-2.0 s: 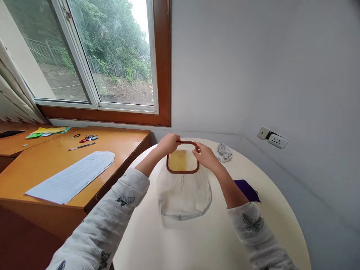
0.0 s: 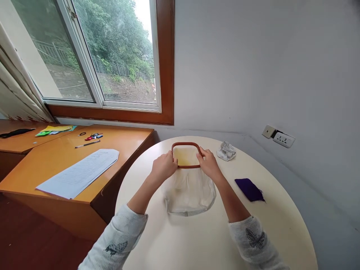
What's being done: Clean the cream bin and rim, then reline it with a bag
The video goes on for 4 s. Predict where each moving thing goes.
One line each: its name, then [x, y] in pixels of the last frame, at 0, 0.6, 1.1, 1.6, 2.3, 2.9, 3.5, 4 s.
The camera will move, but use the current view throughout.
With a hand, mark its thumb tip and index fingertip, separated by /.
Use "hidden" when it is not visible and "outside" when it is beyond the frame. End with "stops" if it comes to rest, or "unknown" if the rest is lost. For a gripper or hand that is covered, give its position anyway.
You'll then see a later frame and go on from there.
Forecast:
brown plastic bin rim: [187, 155] [186, 158] [187, 158] [188, 160] [188, 160] [180, 160] [179, 159] [181, 153]
cream plastic bin: [187, 174] [187, 174] [187, 174] [187, 174] [187, 174] [181, 179] [180, 176] [183, 169]
translucent white bin bag: [188, 188] [188, 188] [188, 188] [188, 188] [188, 188] [187, 186] [180, 183] [183, 177]
purple cloth: [250, 190] [250, 190] [250, 190] [250, 190] [250, 190] [250, 190] [245, 184] [247, 185]
left hand: [173, 158]/[174, 161] [173, 162]/[173, 166] [189, 150]/[186, 142] [189, 154]/[185, 147] [186, 155]/[184, 146] [192, 173]/[190, 166] [169, 173]/[166, 173] [190, 166]/[184, 173]
right hand: [198, 153]/[199, 146] [201, 158]/[198, 153] [194, 152]/[193, 144] [193, 154]/[193, 147] [193, 154]/[191, 146] [210, 147]/[206, 141] [245, 188]/[241, 183] [244, 191]/[243, 184]

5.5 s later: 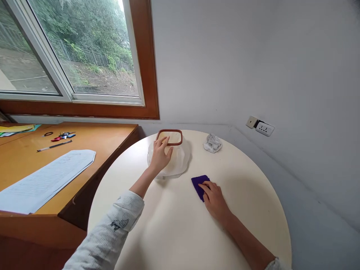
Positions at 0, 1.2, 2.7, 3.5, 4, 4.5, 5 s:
brown plastic bin rim: [169, 137] [169, 137] [170, 135] [209, 161] [241, 155] [246, 144] [247, 146]
cream plastic bin: [170, 152] [170, 150] [171, 149] [207, 181] [237, 174] [243, 161] [243, 164]
translucent white bin bag: [172, 159] [170, 155] [172, 155] [206, 191] [233, 181] [240, 169] [240, 168]
purple cloth: [201, 186] [229, 170] [230, 170] [248, 185] [264, 209] [258, 204] [258, 201]
left hand: [172, 147]/[171, 137] [172, 171]/[174, 164] [169, 146]/[164, 147] [204, 178]/[202, 176] [237, 168]/[235, 165] [249, 156]/[243, 153] [239, 165]/[240, 156]
right hand: [207, 193]/[198, 186] [229, 173]/[228, 171] [228, 173]/[229, 170] [249, 189]/[249, 186] [264, 214]/[264, 210] [256, 210]/[255, 203] [256, 210]/[253, 200]

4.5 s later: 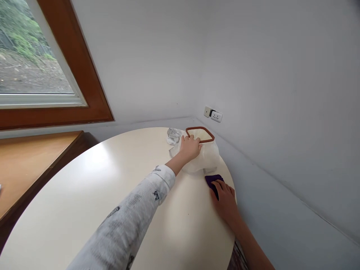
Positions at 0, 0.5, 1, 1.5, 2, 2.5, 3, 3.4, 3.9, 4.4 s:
left hand: [202, 144]/[198, 142] [193, 155]/[194, 146] [131, 214]/[138, 201] [133, 203]/[136, 183] unknown
right hand: [212, 189]/[212, 183] [212, 189]/[210, 181] [180, 194]/[178, 196] [151, 196]/[148, 182] unknown

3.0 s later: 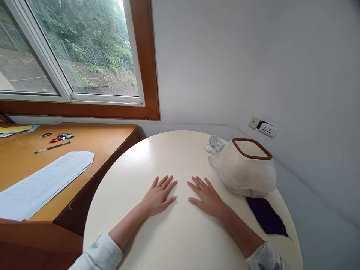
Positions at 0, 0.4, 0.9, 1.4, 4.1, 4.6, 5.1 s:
brown plastic bin rim: [252, 149] [252, 149] [252, 149] [252, 149] [175, 157] [183, 157] [183, 156]
cream plastic bin: [247, 168] [247, 168] [247, 168] [247, 168] [173, 181] [183, 181] [182, 180]
translucent white bin bag: [245, 173] [245, 173] [245, 173] [245, 173] [177, 199] [186, 203] [185, 202]
left hand: [175, 198]/[178, 181] [174, 198]/[178, 182] [175, 198]/[178, 182] [169, 186]/[172, 185] unknown

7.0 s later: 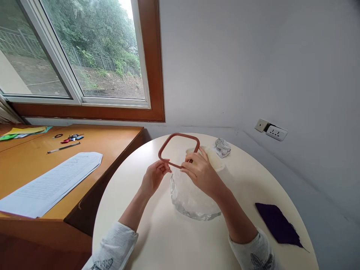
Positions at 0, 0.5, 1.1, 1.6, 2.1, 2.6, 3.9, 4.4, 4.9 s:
brown plastic bin rim: [179, 151] [159, 151] [152, 158] [152, 162] [155, 163] [156, 163] [178, 160] stops
translucent white bin bag: [195, 195] [195, 195] [196, 192] [197, 192] [197, 192] [197, 192] [201, 192] [202, 195] [203, 189]
left hand: [159, 162]/[169, 160] [151, 159]/[154, 160] [145, 163]/[146, 164] [147, 166]/[146, 165] [148, 167]/[143, 163] [150, 166]/[141, 162] [178, 172]/[178, 164] [181, 178]/[184, 176] [184, 161]/[182, 153]
right hand: [184, 167]/[184, 171] [181, 170]/[177, 164] [194, 168]/[192, 165] [197, 175]/[200, 176] [198, 175]/[204, 178] [198, 175]/[202, 178] [219, 163]/[215, 165] unknown

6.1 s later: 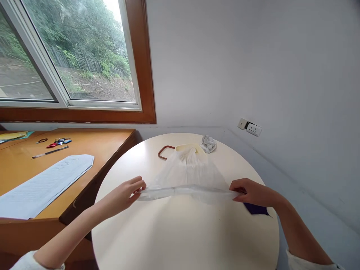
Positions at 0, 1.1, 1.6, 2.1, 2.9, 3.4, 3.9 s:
translucent white bin bag: [188, 178] [166, 169] [183, 177] [177, 175] [147, 196] [125, 193] hidden
left hand: [140, 191]/[143, 194] [153, 173]/[147, 173] [150, 196]/[160, 192] [134, 174]/[136, 170] [149, 171]/[148, 173] [134, 158]/[128, 158] unknown
right hand: [236, 199]/[236, 200] [187, 192]/[178, 184] [216, 158]/[198, 151] unknown

